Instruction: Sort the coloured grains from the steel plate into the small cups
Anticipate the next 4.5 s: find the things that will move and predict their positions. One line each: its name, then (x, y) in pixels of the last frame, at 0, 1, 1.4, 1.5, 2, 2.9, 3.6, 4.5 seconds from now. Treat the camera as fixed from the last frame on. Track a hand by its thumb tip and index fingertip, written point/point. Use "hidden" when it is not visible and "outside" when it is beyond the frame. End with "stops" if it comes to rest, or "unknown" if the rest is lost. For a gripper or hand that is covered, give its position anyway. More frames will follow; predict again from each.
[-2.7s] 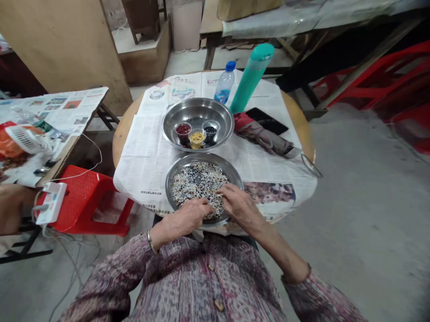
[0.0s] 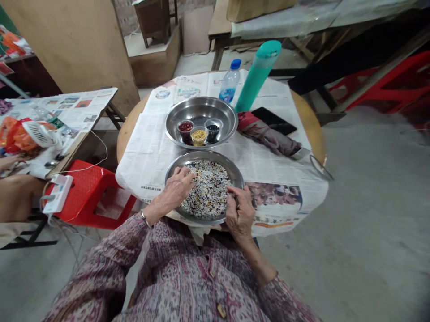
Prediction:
left hand: (193, 185)/(195, 181) (223, 190)/(228, 181) (197, 185)/(195, 179) (198, 197)/(200, 188) (214, 187)/(221, 184) (195, 189)/(200, 188) (192, 194)/(195, 197) (199, 182)/(208, 184)

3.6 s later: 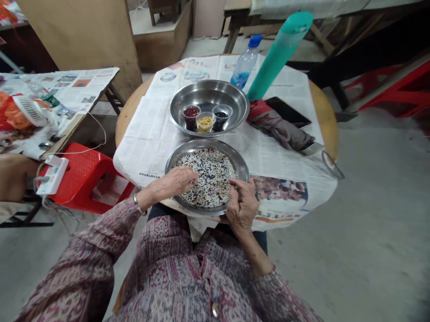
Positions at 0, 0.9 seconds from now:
left hand: (192, 183)/(194, 186) (200, 171)/(209, 174)

